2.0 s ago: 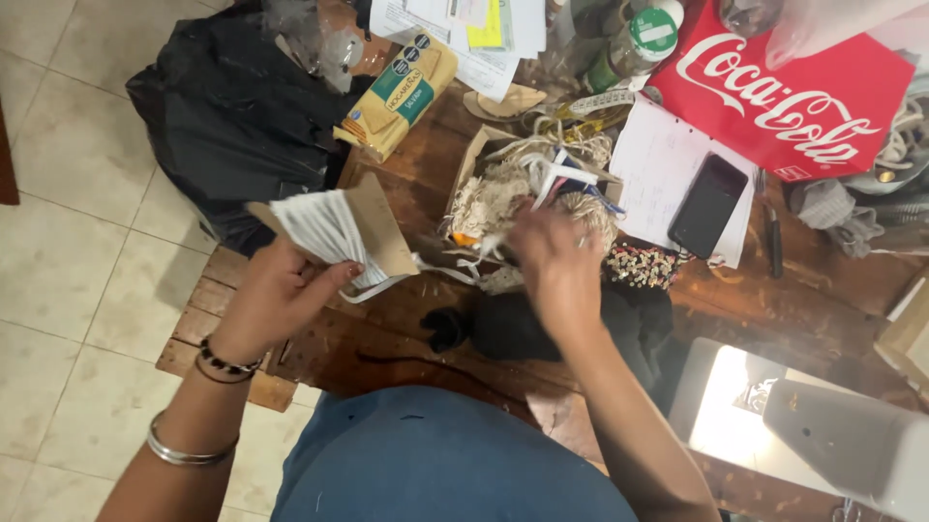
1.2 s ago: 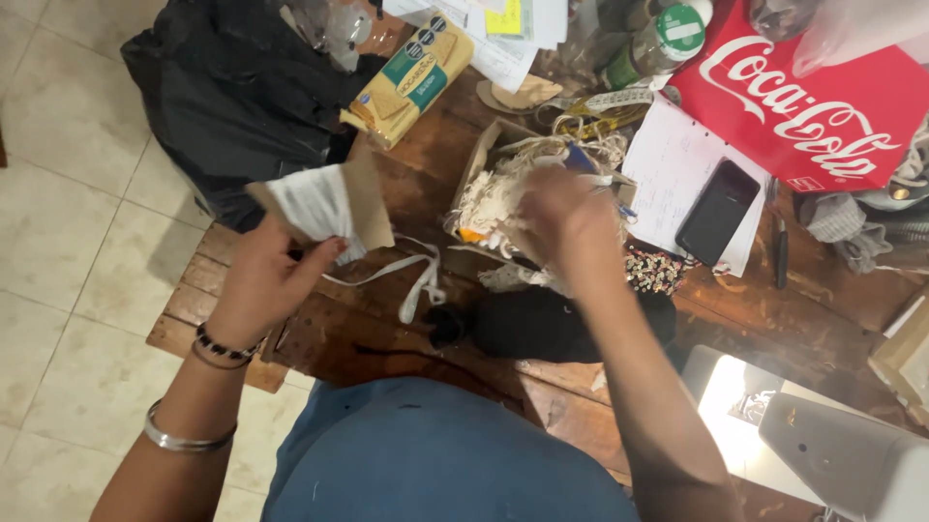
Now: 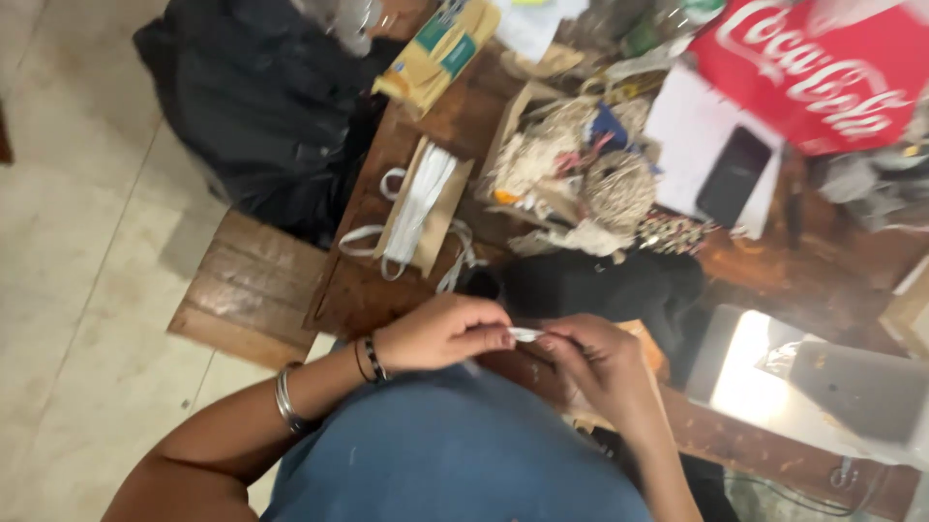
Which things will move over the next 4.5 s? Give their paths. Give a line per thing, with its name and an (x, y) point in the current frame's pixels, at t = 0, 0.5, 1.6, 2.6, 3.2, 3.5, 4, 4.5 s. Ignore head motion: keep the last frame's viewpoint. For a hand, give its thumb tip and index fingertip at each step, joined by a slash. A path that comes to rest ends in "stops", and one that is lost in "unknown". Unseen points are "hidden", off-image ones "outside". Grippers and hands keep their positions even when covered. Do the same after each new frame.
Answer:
cardboard card wound with white elastic: (422, 206) (422, 206) (422, 206) (432, 188) (430, 179) stops
short white elastic strip: (523, 335) (461, 331) (455, 336) (465, 333) stops
length of white elastic: hidden hidden hidden (520, 335) (604, 362) (547, 368) (423, 350) (410, 327)
left hand: (507, 341)/(512, 342) (391, 314)/(396, 306) (446, 313)/(439, 291) (422, 266)/(430, 210) (534, 386)/(547, 372) (421, 341)/(422, 355) (295, 316)/(281, 327) (290, 282)/(271, 289)
right hand: (546, 340)/(540, 337) (532, 351)/(535, 353) (498, 346)/(508, 340) (548, 391)/(537, 388) (649, 408)/(626, 401) (689, 392)/(687, 380) (545, 383)/(546, 378) (525, 370)/(523, 363)

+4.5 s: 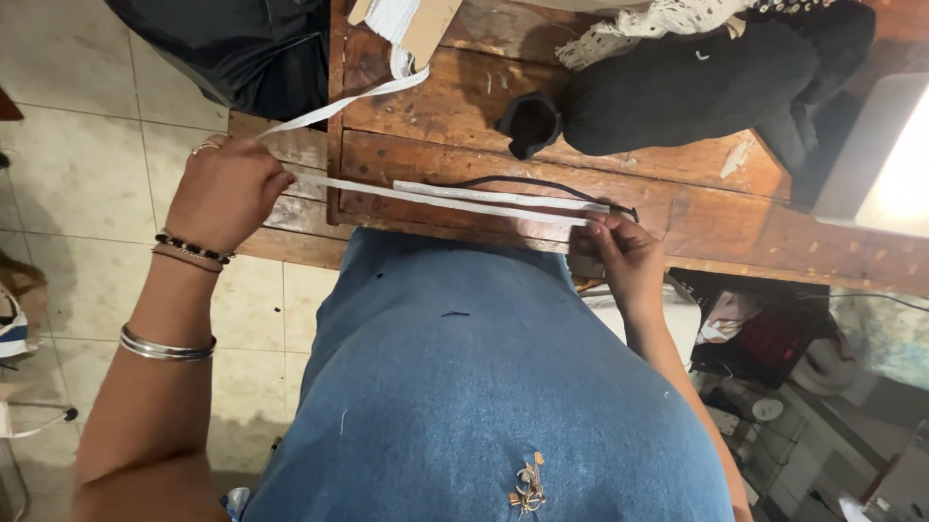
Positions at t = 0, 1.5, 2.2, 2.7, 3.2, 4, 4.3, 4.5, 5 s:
short white elastic strip: (501, 197) (501, 197) (552, 239) (554, 242) (577, 219) (749, 290) (842, 321) (819, 313) (815, 315)
length of white elastic: (443, 202) (422, 201) (418, 202) (408, 188) (407, 196) (471, 217) (483, 218) stops
left hand: (291, 176)/(276, 189) (565, 237)/(565, 232) (549, 219)/(550, 217) (531, 222)/(529, 217) (553, 230)/(556, 227) (627, 284)/(635, 273) (637, 279)/(641, 260) (637, 278)/(639, 258) (652, 286)/(666, 249)
right hand: (591, 225)/(587, 217) (574, 253)/(584, 235) (551, 252)/(557, 242) (537, 248)/(547, 239) (564, 235)/(568, 219) (633, 262)/(653, 242) (696, 271)/(688, 235) (664, 279)/(690, 232) (649, 279)/(687, 247)

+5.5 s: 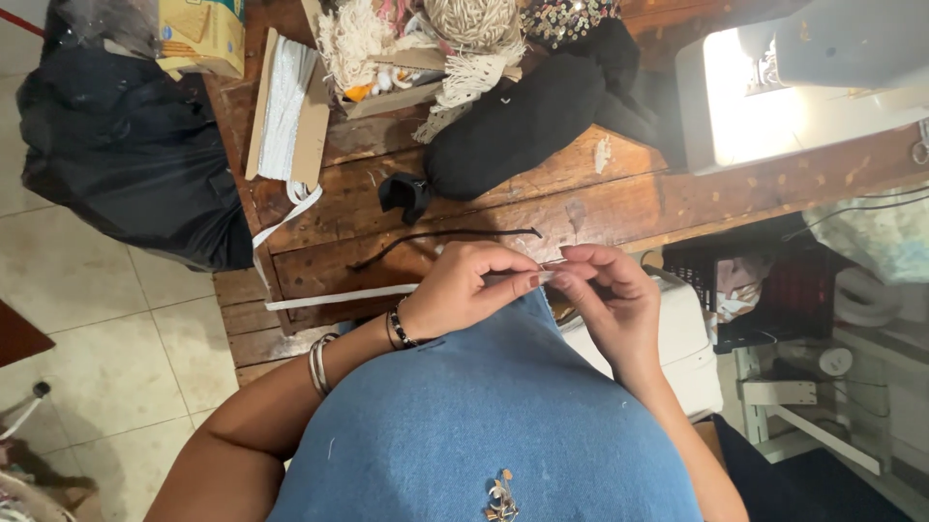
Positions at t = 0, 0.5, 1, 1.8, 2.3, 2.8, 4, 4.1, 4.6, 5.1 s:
short white elastic strip: (543, 268) (563, 275) (622, 211) (666, 165) (644, 182) (640, 167) (628, 171) (629, 171) (638, 176) (679, 191)
length of white elastic: (386, 291) (412, 288) (500, 238) (527, 230) (497, 246) (515, 249) stops
metal scissors: (920, 145) (920, 145) (920, 145) (896, 163) (851, 260) (686, 203) (646, 208) (645, 205) (658, 208) (727, 151)
left hand: (539, 282)/(544, 272) (556, 283)/(560, 275) (621, 220)/(624, 213) (656, 171)/(661, 174) (637, 190)/(637, 186) (661, 164)/(657, 153) (650, 160)/(642, 159) (652, 162)/(643, 162) (658, 167)/(651, 164) (675, 190)/(668, 184)
right hand: (557, 275)/(566, 251) (568, 284)/(570, 277) (840, 196)/(819, 192) (881, 184)/(895, 187) (852, 249)/(860, 249) (666, 254)/(658, 225) (635, 263)/(650, 251) (637, 265)/(651, 253) (651, 270)/(652, 250) (676, 201)/(669, 188)

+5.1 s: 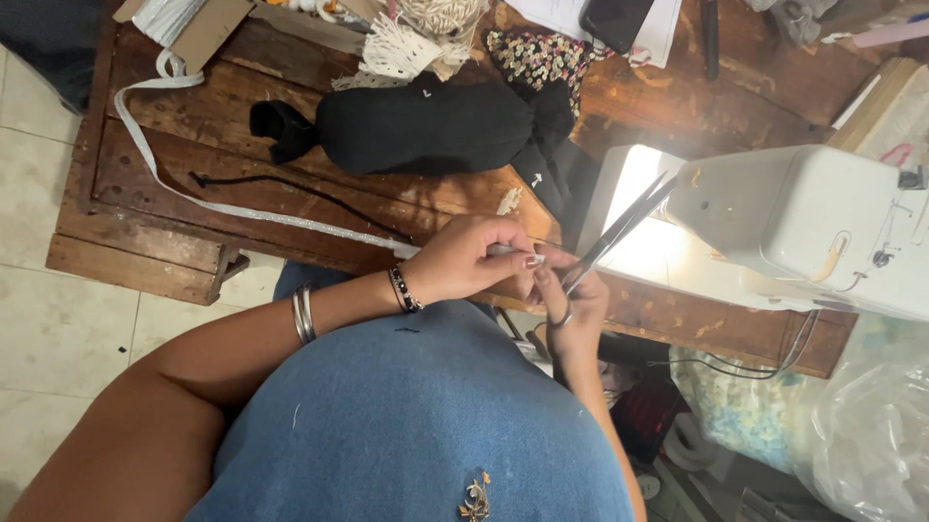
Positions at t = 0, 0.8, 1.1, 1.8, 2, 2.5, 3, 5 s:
short white elastic strip: (531, 260) (534, 192) (485, 197) (541, 177) (512, 97) hidden hidden outside
length of white elastic: (370, 241) (518, 197) (471, 204) (515, 185) (461, 119) hidden outside outside
metal scissors: (598, 249) (773, 179) (736, 181) (896, 229) outside hidden hidden hidden
left hand: (531, 258)/(530, 251) (402, 217)/(446, 188) (347, 228)/(373, 199) (345, 253)/(351, 231) (353, 185)/(380, 118) (215, 51)/outside (295, 105)/(287, 62) (273, 141)/(318, 132)
right hand: (534, 271)/(538, 259) (681, 157)/(678, 185) (662, 161)/(665, 192) (814, 165)/(834, 123) (731, 4)/outside unknown

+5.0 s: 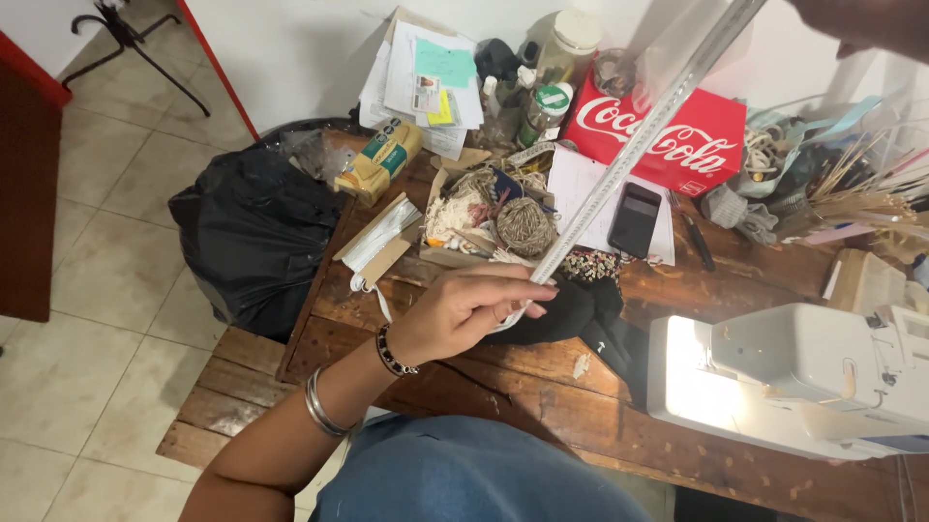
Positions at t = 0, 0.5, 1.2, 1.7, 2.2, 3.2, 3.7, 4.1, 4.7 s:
short white elastic strip: (646, 138) (616, 181) (499, 258) (500, 265) (498, 266) (498, 260) (497, 259) (476, 249) (377, 287)
length of white elastic: (633, 154) (607, 196) (504, 273) (504, 276) (502, 277) (501, 270) (500, 270) (480, 255) (380, 296)
metal scissors: hidden hidden (588, 325) (589, 316) (587, 316) (584, 316) (582, 313) (569, 326) (592, 422)
left hand: (520, 301)/(550, 294) (537, 332)/(563, 319) (489, 266)/(512, 240) (502, 273)/(520, 248) (502, 275)/(517, 249) (501, 270)/(515, 242) (500, 270)/(514, 240) (479, 258)/(492, 232) (377, 320)/(390, 295)

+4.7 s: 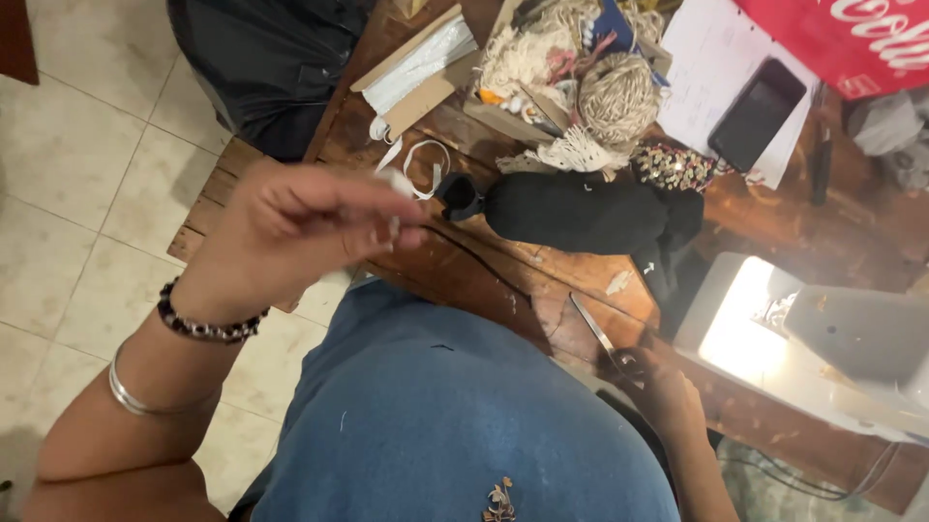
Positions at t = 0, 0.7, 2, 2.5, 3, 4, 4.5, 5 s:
short white elastic strip: (395, 186) (499, 278) (535, 282) (535, 282) (535, 282) (559, 282) (518, 255) (434, 239)
length of white elastic: (398, 196) (498, 281) (540, 282) stops
left hand: (389, 241)/(413, 210) (467, 298)/(473, 295) (460, 193)/(461, 198) (591, 190)/(589, 173) (550, 156)/(544, 150) (558, 305)/(577, 264) (484, 244)/(491, 236) (406, 220)/(399, 220)
right hand: (630, 383)/(621, 366) (517, 296)/(503, 271) (568, 288)/(576, 287) (620, 297)/(628, 283) (647, 310)/(657, 298) (567, 294)/(569, 288) (557, 277)/(548, 294) (463, 270)/(466, 260)

